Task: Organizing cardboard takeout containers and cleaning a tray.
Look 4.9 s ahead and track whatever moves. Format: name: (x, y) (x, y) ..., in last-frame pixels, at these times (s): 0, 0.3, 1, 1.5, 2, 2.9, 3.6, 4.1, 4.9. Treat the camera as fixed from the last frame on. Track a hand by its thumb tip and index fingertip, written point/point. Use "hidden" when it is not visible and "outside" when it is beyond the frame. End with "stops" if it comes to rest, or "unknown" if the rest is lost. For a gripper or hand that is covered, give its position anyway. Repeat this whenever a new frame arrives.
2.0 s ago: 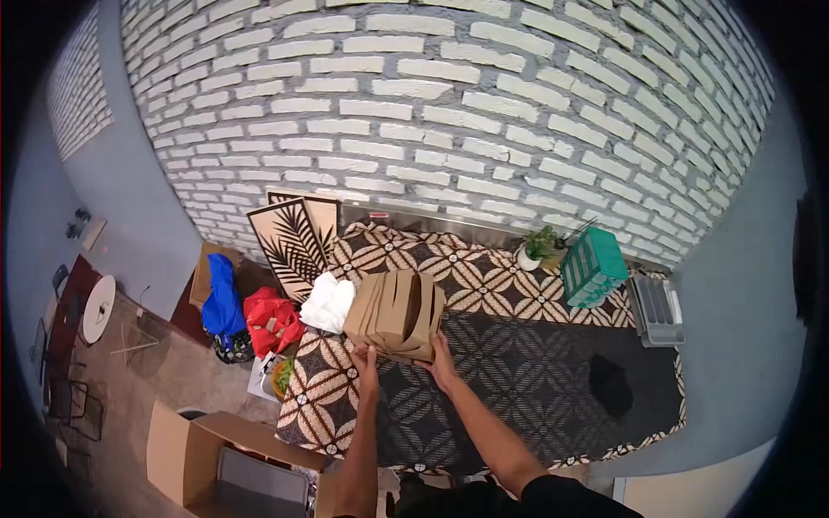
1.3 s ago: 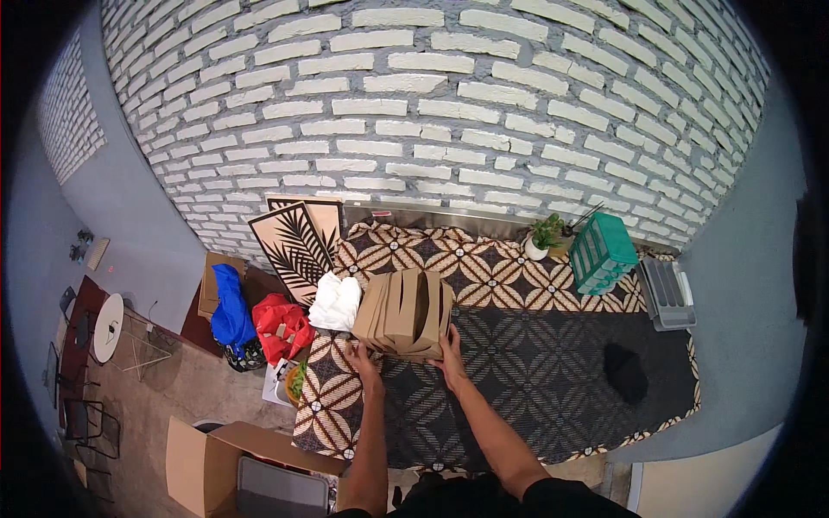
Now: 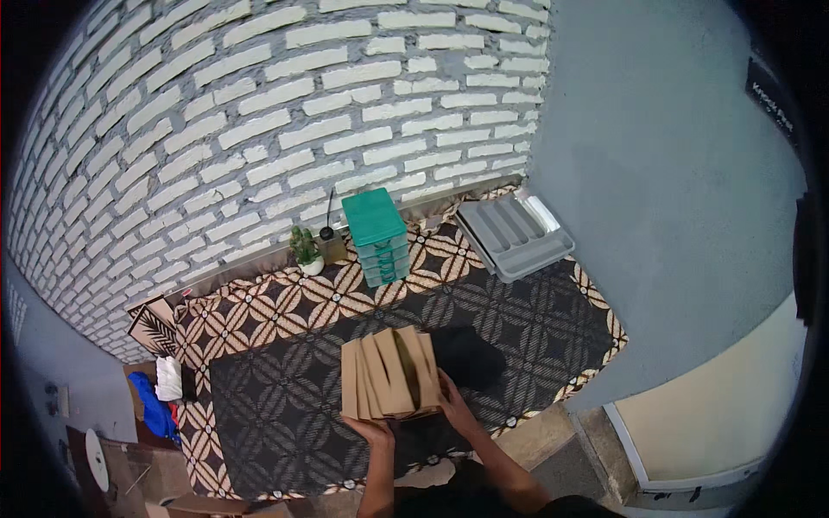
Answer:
stack of brown cardboard takeout containers: (390, 374) (371, 376) (379, 377) (378, 371) (367, 383) (358, 387) stops
black cap: (469, 356) (461, 353) (508, 330) stops
brown cardboard takeout box: hidden hidden hidden hidden hidden (438, 367) (472, 355) (466, 337) (465, 330)
left hand: (339, 412)/(354, 390) (340, 430)/(338, 416) (391, 411)/(351, 415) (344, 400)/(326, 384) (364, 427)/(347, 415) (393, 389)/(387, 376) (403, 374)/(424, 356) (455, 361)/(418, 330) (480, 361)/(445, 329)
right hand: (435, 390)/(440, 369) (445, 389)/(445, 365) (469, 337)/(473, 314) (424, 363)/(422, 358) (399, 382)/(381, 370) (507, 402)/(500, 388) (519, 334)/(497, 336) (511, 341)/(487, 317) (494, 346)/(484, 317)

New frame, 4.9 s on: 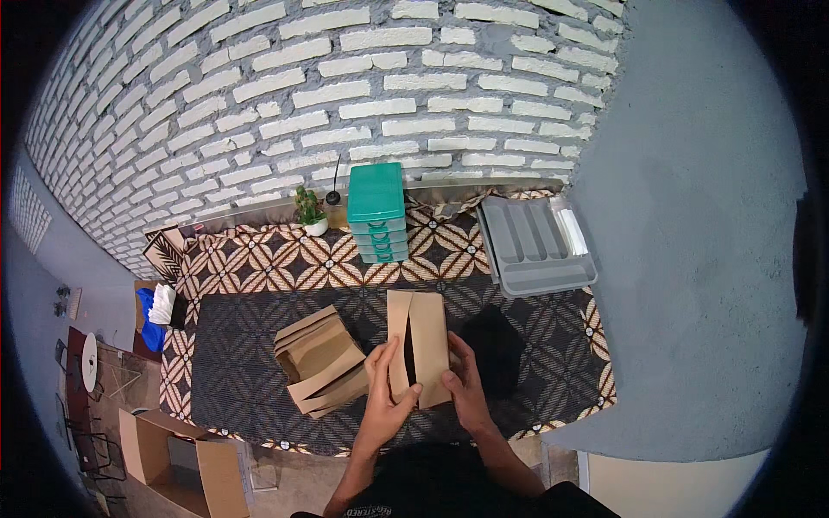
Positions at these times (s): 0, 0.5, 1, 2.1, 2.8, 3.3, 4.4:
brown cardboard takeout box: (418, 347) (427, 333) (426, 334) (399, 340) (414, 354) (432, 326) (466, 257)
left hand: (419, 386)/(394, 340) (393, 362)/(393, 333) (394, 366)/(396, 336) (362, 361)/(377, 343) (381, 366)/(385, 343) (417, 341)/(403, 315) (429, 198)/(432, 201)
right hand: (442, 375)/(451, 337) (415, 394)/(421, 356) (415, 393)/(425, 360) (449, 363)/(435, 351) (454, 335)/(442, 332) (469, 314)/(465, 307) (446, 286)/(455, 267)

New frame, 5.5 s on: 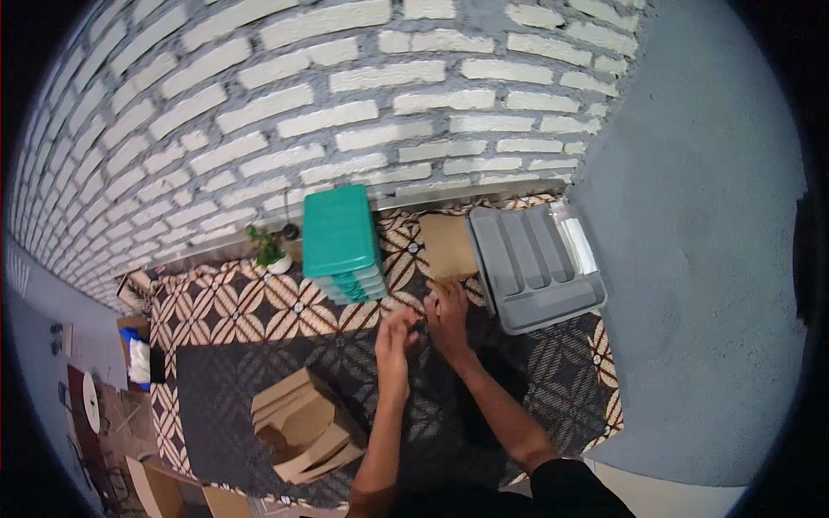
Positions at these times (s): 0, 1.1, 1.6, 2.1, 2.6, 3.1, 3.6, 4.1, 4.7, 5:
brown cardboard takeout box: hidden (328, 453) (355, 488) (402, 431) (398, 447) (404, 446) (396, 438) (403, 433) (400, 437) (366, 421)
left hand: (396, 320)/(399, 308) (278, 472)/(291, 469) (230, 468)/(267, 489) (333, 483)/(313, 409) (398, 486)/(355, 437) (405, 490)/(351, 436) (373, 470)/(348, 427) (375, 472)/(358, 430) (399, 480)/(356, 430) (344, 458)/(331, 414)
right hand: (425, 301)/(430, 283) (378, 442)/(375, 413) (442, 418)/(399, 428) (475, 431)/(454, 401) (426, 475)/(439, 414) (424, 476)/(446, 416) (398, 504)/(412, 454) (400, 490)/(416, 461) (397, 494)/(398, 473) (434, 468)/(430, 449)

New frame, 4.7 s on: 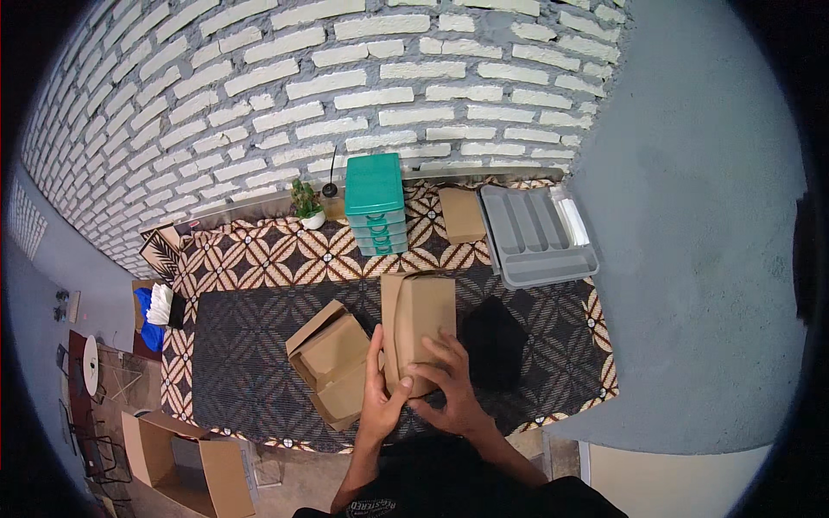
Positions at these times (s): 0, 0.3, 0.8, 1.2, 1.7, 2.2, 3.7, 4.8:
brown cardboard takeout box: (418, 333) (388, 330) (390, 337) (404, 347) (421, 349) (441, 293) (425, 214) (425, 218)
left hand: (413, 378)/(380, 328) (364, 360)/(355, 328) (358, 367)/(356, 333) (363, 371)/(367, 339) (392, 376)/(381, 335) (450, 340)/(434, 297) (410, 266)/(405, 262) (305, 391)/(287, 378)
right hand: (410, 398)/(414, 368) (446, 369)/(443, 349) (430, 371)/(426, 359) (447, 341)/(434, 337) (454, 324)/(448, 318) (445, 314)/(454, 295) (422, 255)/(421, 236) (393, 373)/(390, 354)

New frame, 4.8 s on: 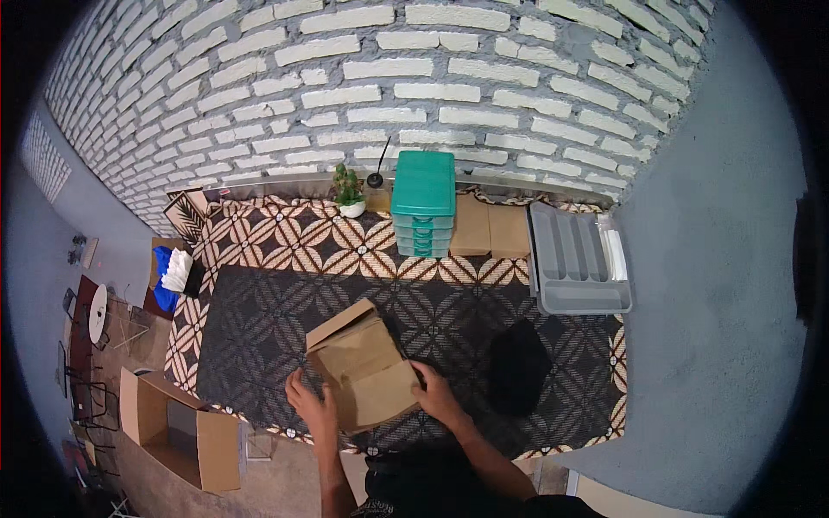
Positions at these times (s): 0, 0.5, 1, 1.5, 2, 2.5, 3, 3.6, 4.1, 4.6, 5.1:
brown cardboard takeout box: (367, 374) (397, 379) (409, 379) (435, 351) (432, 424) (461, 372) (469, 378) (461, 360) (470, 357) (462, 357) (447, 361)
left hand: (318, 387)/(302, 372) (352, 395)/(338, 372) (358, 383)/(343, 362) (359, 396)/(344, 366) (363, 359)/(370, 350) (397, 407)/(389, 348) (442, 426)/(433, 368) (422, 396)/(417, 356) (422, 393)/(426, 356) (431, 399)/(423, 356) (419, 388)/(403, 344)
right hand: (412, 383)/(412, 362) (454, 389)/(453, 375) (468, 388)/(472, 382) (501, 396)/(498, 381) (504, 393)/(467, 391) (532, 368)/(499, 351) (496, 381)/(502, 342) (444, 434)/(474, 371) (439, 418)/(465, 380) (438, 420)/(456, 390) (451, 423)/(465, 384)

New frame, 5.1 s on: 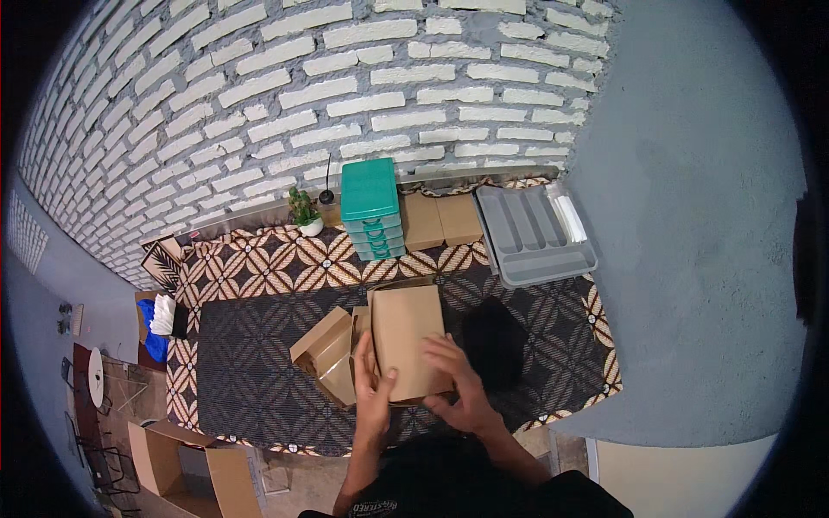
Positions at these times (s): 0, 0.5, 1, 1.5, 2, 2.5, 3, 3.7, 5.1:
brown cardboard takeout box: (409, 339) (394, 339) (414, 362) (420, 321) (470, 243) (461, 218) (436, 205) (420, 205) (419, 210)
brown cardboard takeout box: (361, 332) (361, 332) (361, 332) (361, 332) (361, 332) (361, 332) (361, 332) (361, 332) (399, 348)
left hand: (390, 370)/(370, 334) (355, 367)/(372, 344) (376, 380)/(381, 349) (412, 351)/(388, 314) (458, 262)/(454, 245) (427, 195)/(430, 197) (428, 177)/(428, 172) (438, 241)/(436, 227) (362, 369)/(348, 352)
right hand: (424, 395)/(428, 356) (435, 366)/(426, 355) (455, 332)/(449, 329) (456, 324)/(460, 306) (478, 258)/(487, 242) (467, 232)/(479, 214) (421, 244)/(424, 223) (414, 226)/(418, 209) (446, 351)/(443, 337)

